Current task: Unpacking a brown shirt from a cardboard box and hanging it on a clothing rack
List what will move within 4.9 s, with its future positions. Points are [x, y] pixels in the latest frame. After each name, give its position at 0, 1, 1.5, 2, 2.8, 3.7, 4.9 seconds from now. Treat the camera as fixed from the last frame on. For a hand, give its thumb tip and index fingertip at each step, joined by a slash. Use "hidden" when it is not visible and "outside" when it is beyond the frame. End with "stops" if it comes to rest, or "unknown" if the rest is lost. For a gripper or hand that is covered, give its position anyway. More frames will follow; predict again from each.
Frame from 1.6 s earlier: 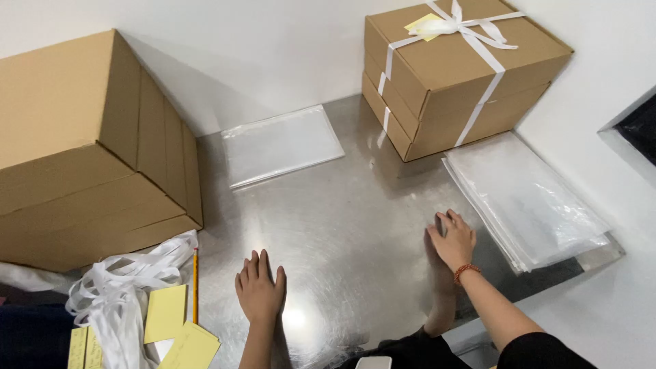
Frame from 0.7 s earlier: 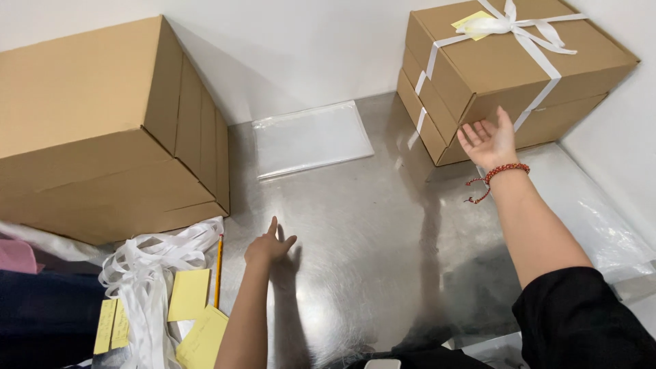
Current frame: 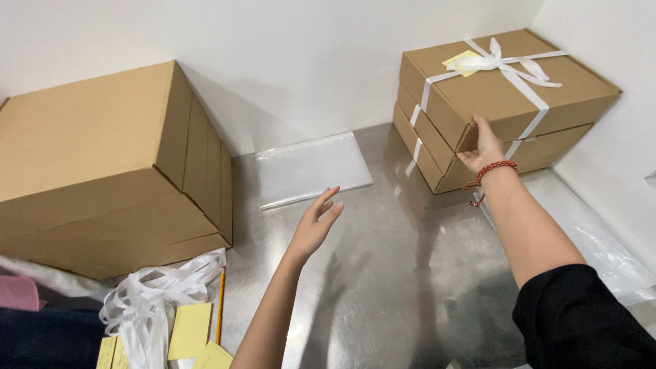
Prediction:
flat brown cardboard box: [507, 82] [473, 111] [466, 130] [435, 178] [371, 258] stops
white ribbon: [497, 64] [464, 89] [454, 102] [426, 154] [360, 239] [359, 242] [360, 245]
yellow sticky note: [463, 63] [431, 90] [424, 98] [394, 142] [329, 234] stops
left hand: [343, 205]/[339, 187] [443, 151]/[401, 152] [400, 157]/[374, 151] [337, 222]/[334, 197] [291, 316]/[287, 298] [307, 238]/[305, 237] [309, 240]/[306, 241]
right hand: [473, 112]/[485, 138] [475, 144]/[468, 175] [602, 138]/[569, 157] [524, 163]/[507, 168] [442, 225]/[435, 233] [362, 227]/[362, 206] [362, 229]/[355, 219]

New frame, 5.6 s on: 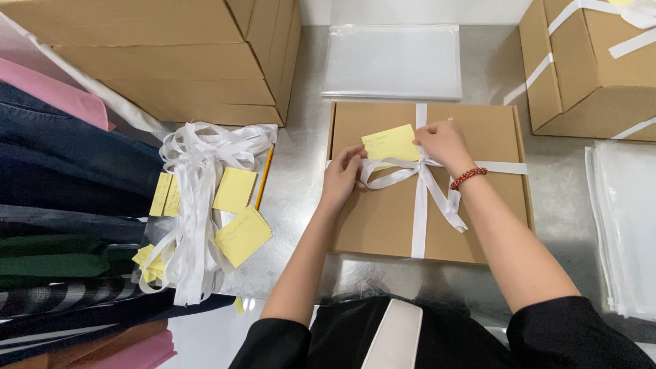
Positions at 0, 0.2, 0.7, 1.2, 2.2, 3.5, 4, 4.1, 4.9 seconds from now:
white ribbon: [422, 164] [422, 164] [426, 163] [431, 161] [416, 176] [436, 192] stops
left hand: [359, 158]/[365, 146] [363, 167]/[369, 155] [424, 195]/[433, 179] [399, 169]/[398, 171] [272, 135]/[298, 157] [374, 176]/[376, 170] [371, 176]/[374, 175] [371, 175]/[374, 174] [367, 172]/[366, 161]
right hand: [417, 136]/[414, 140] [426, 137]/[426, 131] [450, 182]/[458, 182] [484, 165]/[488, 168] [580, 149]/[594, 132] [428, 149]/[424, 150] [418, 146]/[417, 151] [417, 145]/[416, 152] [420, 153]/[421, 153]

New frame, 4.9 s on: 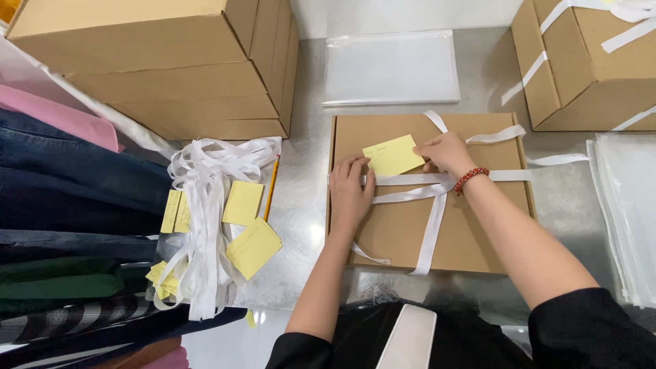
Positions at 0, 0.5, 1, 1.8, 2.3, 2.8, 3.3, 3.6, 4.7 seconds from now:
white ribbon: [441, 186] [441, 186] [441, 186] [441, 186] [441, 186] [451, 175] [448, 173] [432, 154] [487, 178]
yellow sticky note: [394, 157] [399, 155] [322, 179] [248, 252] stops
left hand: [370, 172]/[368, 161] [372, 169]/[354, 151] [289, 178]/[288, 173] [229, 279]/[222, 268] [268, 235]/[259, 222] [435, 172]/[438, 159] [476, 125]/[478, 118] [419, 55]/[428, 43] [408, 207]/[411, 186]
right hand: [420, 151]/[421, 151] [424, 152]/[425, 154] [351, 165]/[350, 160] [268, 236]/[275, 234] [321, 175]/[316, 169] [497, 188]/[490, 184] [445, 173]/[463, 167] [432, 170]/[460, 158] [525, 179]/[524, 176]

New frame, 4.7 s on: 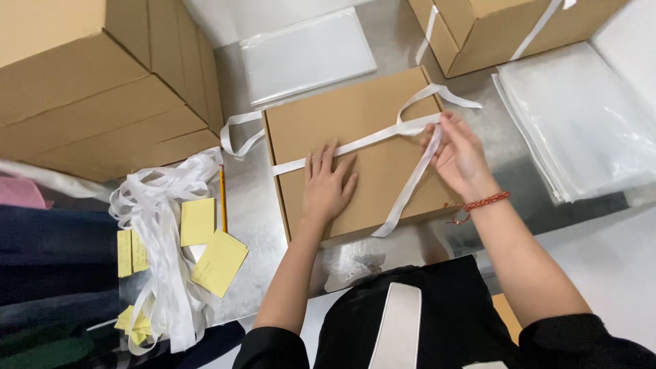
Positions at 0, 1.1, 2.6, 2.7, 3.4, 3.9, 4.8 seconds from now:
flat brown cardboard box: [361, 156] [361, 156] [407, 185] [415, 176] [416, 133] [391, 125] [389, 130]
white ribbon: [410, 127] [450, 171] [293, 139] [282, 135] [270, 126] [331, 216] [377, 280]
left hand: [356, 176]/[354, 157] [352, 174]/[345, 153] [289, 107]/[270, 104] [263, 118]/[247, 114] [292, 138]/[277, 125] [320, 224]/[318, 222] [338, 315]/[340, 305]
right hand: [444, 119]/[443, 116] [455, 140]/[461, 159] [525, 181]/[517, 184] [534, 177]/[528, 180] [532, 148]/[519, 153] [496, 143]/[484, 146] [459, 170]/[458, 164]

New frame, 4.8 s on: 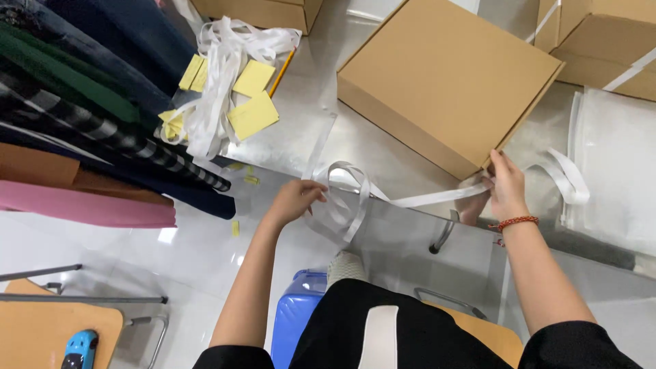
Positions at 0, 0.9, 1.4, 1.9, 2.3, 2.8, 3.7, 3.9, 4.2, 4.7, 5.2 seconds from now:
white ribbon: [364, 193] [349, 193] [322, 191] [330, 177] [319, 177] [341, 183] [304, 205] [310, 211] [326, 215] [376, 207] [389, 192]
left hand: [319, 193]/[324, 191] [319, 183]/[348, 155] [298, 167]/[322, 134] [316, 90]/[325, 108] [302, 133]/[333, 97] [345, 196]/[372, 181] [220, 153]/[242, 131] [216, 169]/[237, 151] [232, 181]/[250, 161] [380, 210]/[396, 199] [389, 228]/[404, 234]
right hand: [489, 149]/[492, 150] [357, 179]/[348, 159] [344, 169]/[341, 190] [323, 116]/[344, 108] [321, 146]/[313, 146] [325, 144]/[311, 151] [361, 236]/[357, 245] [384, 246]/[378, 253] [393, 243]/[391, 251] [367, 199]/[352, 185] [399, 129]/[396, 116]

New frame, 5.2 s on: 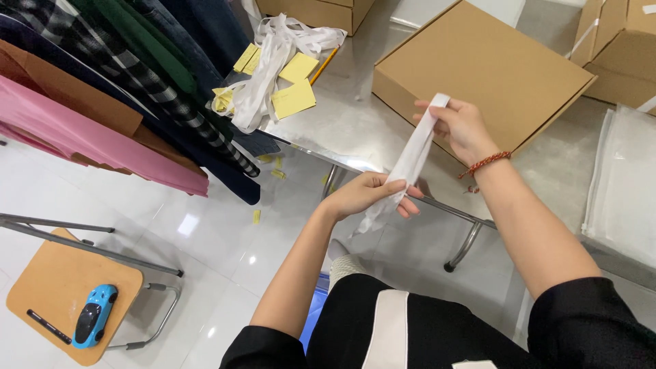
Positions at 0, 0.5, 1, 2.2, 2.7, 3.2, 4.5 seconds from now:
flat brown cardboard box: [484, 80] [484, 80] [484, 80] [484, 80] [484, 80] [484, 80] [481, 95]
white ribbon: [410, 162] [387, 150] [355, 140] [317, 162] [285, 105] [266, 71] hidden
left hand: [407, 184]/[420, 196] [404, 114]/[423, 119] [337, 73]/[353, 68] [318, 169]/[292, 124] [284, 142]/[279, 155] [251, 103]/[245, 106] [386, 100]/[379, 106]
right hand: [427, 109]/[425, 100] [373, 174]/[369, 172] [371, 183]/[358, 199] [297, 145]/[294, 146] [301, 57]/[292, 51] [279, 30]/[281, 38] [508, 93]/[516, 84]

